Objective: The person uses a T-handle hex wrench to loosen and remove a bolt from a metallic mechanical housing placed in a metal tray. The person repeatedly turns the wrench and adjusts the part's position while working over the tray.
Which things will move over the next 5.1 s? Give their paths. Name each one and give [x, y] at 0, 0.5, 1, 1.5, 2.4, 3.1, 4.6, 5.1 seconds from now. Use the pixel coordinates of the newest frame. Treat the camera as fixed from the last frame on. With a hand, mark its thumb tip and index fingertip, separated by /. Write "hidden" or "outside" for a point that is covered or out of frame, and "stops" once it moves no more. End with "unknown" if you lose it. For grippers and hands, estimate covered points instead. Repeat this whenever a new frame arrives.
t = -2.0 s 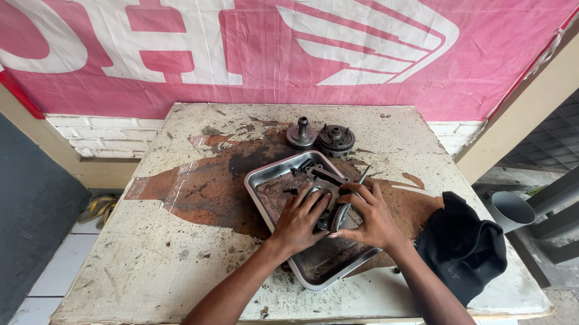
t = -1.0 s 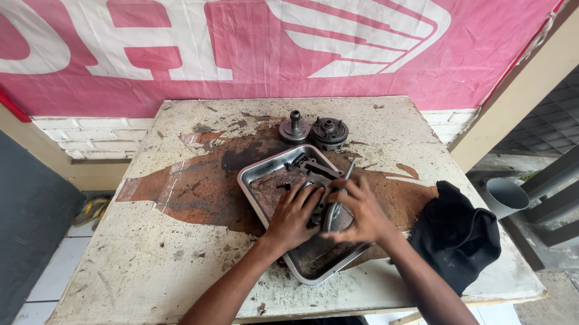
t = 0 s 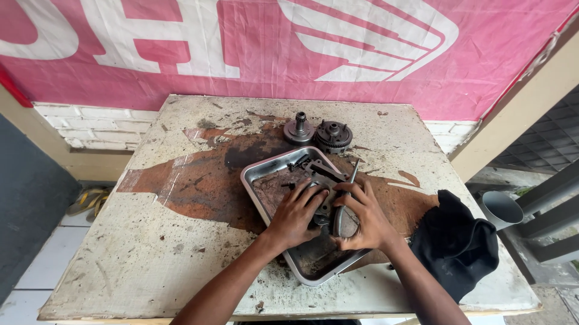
metal T-handle wrench: [345, 197] [351, 195] [358, 188] [357, 188] [355, 189] [349, 192] [349, 193] [353, 190]
left hand: [318, 226]/[327, 191] [313, 227]/[326, 194] [315, 226]/[330, 194] [322, 219]/[325, 203] [325, 219]/[321, 206] [323, 217]/[322, 194] [327, 219]/[322, 188] [327, 220]/[323, 188]
right hand: [330, 242]/[333, 206] [333, 236]/[339, 200] [340, 222]/[349, 191] [338, 222]/[349, 191] [334, 224]/[344, 193] [328, 227]/[338, 196] [329, 232]/[337, 198] [330, 224]/[341, 194]

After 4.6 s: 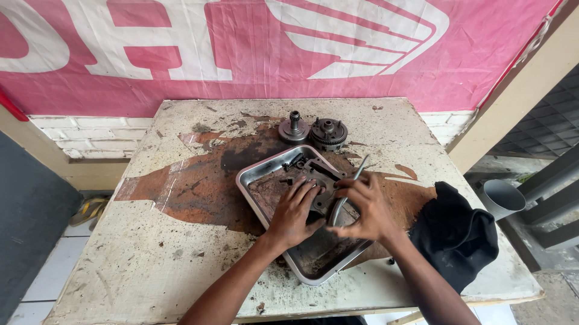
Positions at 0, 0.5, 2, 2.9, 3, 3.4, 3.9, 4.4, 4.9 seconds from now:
metal cylinder head housing: [318, 189] [321, 189] [322, 189] [322, 190] [322, 189] [319, 189] [325, 193] [331, 202] [332, 202]
metal T-handle wrench: [346, 191] [350, 188] [351, 189] [359, 181] [358, 180] [346, 191] [366, 184] [370, 195] [369, 195]
left hand: [325, 218]/[320, 187] [326, 220]/[321, 187] [324, 217]/[322, 188] [325, 216]/[321, 188] [325, 216]/[321, 188] [320, 217]/[320, 190] [326, 225]/[330, 202] [327, 226]/[334, 216] [326, 226]/[329, 220]
right hand: [327, 231]/[334, 197] [328, 224]/[339, 193] [329, 220]/[339, 193] [337, 209]/[349, 184] [336, 210]/[348, 185] [327, 230]/[334, 198] [349, 215]/[356, 189] [368, 224]/[365, 203] [368, 225]/[365, 206]

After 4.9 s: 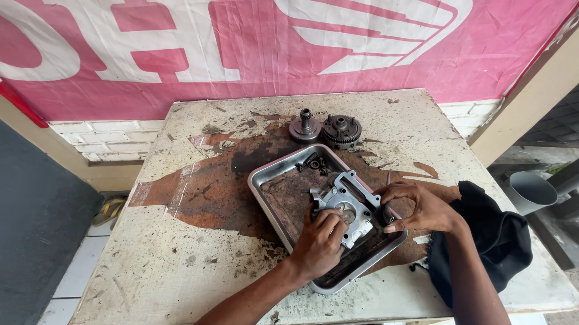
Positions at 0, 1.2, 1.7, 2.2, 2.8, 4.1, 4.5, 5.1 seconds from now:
metal cylinder head housing: [346, 209] [343, 203] [336, 195] [337, 195] [334, 196] [334, 195] [334, 200] [344, 211]
metal T-handle wrench: [386, 201] [384, 199] [377, 190] [373, 191] [378, 189] [375, 191] [373, 199] [380, 203]
left hand: [341, 234]/[344, 228] [339, 234]/[331, 233] [339, 227]/[328, 216] [337, 219]/[334, 207] [317, 218]/[343, 209] [326, 220]/[330, 190] [311, 217]/[321, 204] [326, 216]/[331, 221]
right hand: [387, 234]/[383, 212] [382, 230]/[378, 204] [356, 231]/[364, 197] [354, 230]/[361, 197] [357, 219]/[368, 191] [354, 224]/[365, 196] [357, 242]/[363, 207] [371, 244]/[373, 210]

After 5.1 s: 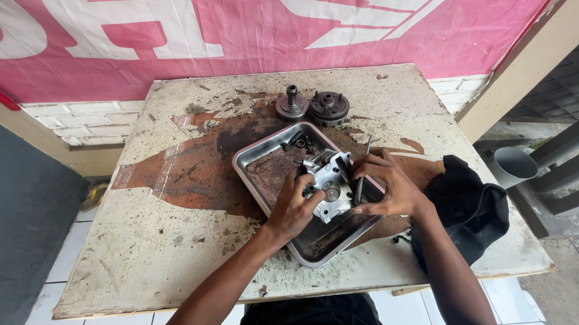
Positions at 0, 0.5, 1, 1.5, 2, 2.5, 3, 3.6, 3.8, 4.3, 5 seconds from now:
metal cylinder head housing: [327, 185] [325, 184] [323, 182] [324, 181] [326, 183] [327, 183] [315, 176] [312, 171] [316, 173] stops
metal T-handle wrench: [362, 175] [360, 173] [359, 172] [359, 169] [362, 172] [363, 170] [352, 170] [354, 168] [358, 166] [343, 176] [366, 157]
left hand: [312, 191]/[316, 196] [306, 191]/[315, 193] [302, 189]/[312, 190] [300, 194]/[312, 191] [326, 204]/[318, 194] [320, 193]/[318, 192] [299, 204]/[308, 177] [300, 195]/[303, 175] [306, 198]/[308, 177] [307, 197]/[313, 168] [298, 193]/[317, 169]
right hand: [352, 216]/[355, 183] [348, 215]/[350, 181] [347, 212]/[350, 179] [345, 208]/[348, 176] [360, 203]/[350, 176] [358, 202]/[351, 176] [333, 206]/[343, 173] [330, 193]/[348, 167] [332, 193]/[350, 166] [322, 216]/[333, 182] [340, 184]/[357, 159]

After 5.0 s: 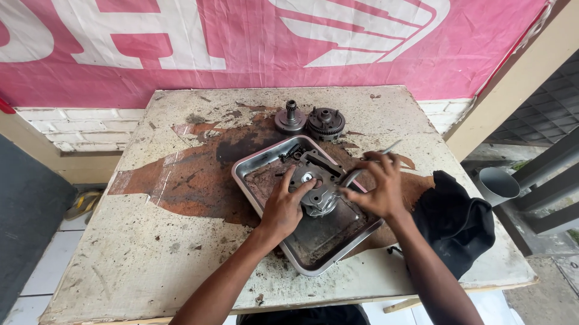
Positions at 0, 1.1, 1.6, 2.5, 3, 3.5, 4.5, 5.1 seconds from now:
metal T-handle wrench: [362, 167] [352, 175] [356, 169] [342, 184] [334, 188] [352, 174] [338, 187] [345, 181]
left hand: [295, 200]/[314, 178] [299, 201]/[316, 176] [301, 200]/[314, 176] [305, 200]/[315, 177] [304, 201]/[314, 177] [307, 205]/[315, 177] [296, 195]/[313, 177] [303, 198]/[323, 179]
right hand: [337, 191]/[353, 168] [328, 205]/[341, 176] [333, 198]/[346, 171] [321, 222]/[331, 187] [318, 231]/[323, 198] [330, 207]/[342, 177] [321, 224]/[327, 191] [322, 215]/[334, 184]

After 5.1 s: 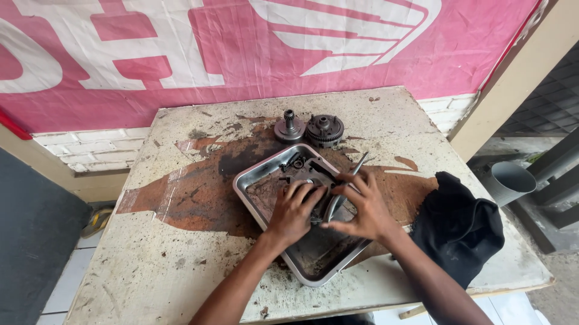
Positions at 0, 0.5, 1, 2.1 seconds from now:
left hand: [305, 208]/[323, 187] [318, 217]/[323, 189] [318, 220]/[322, 186] [302, 272]/[302, 248]

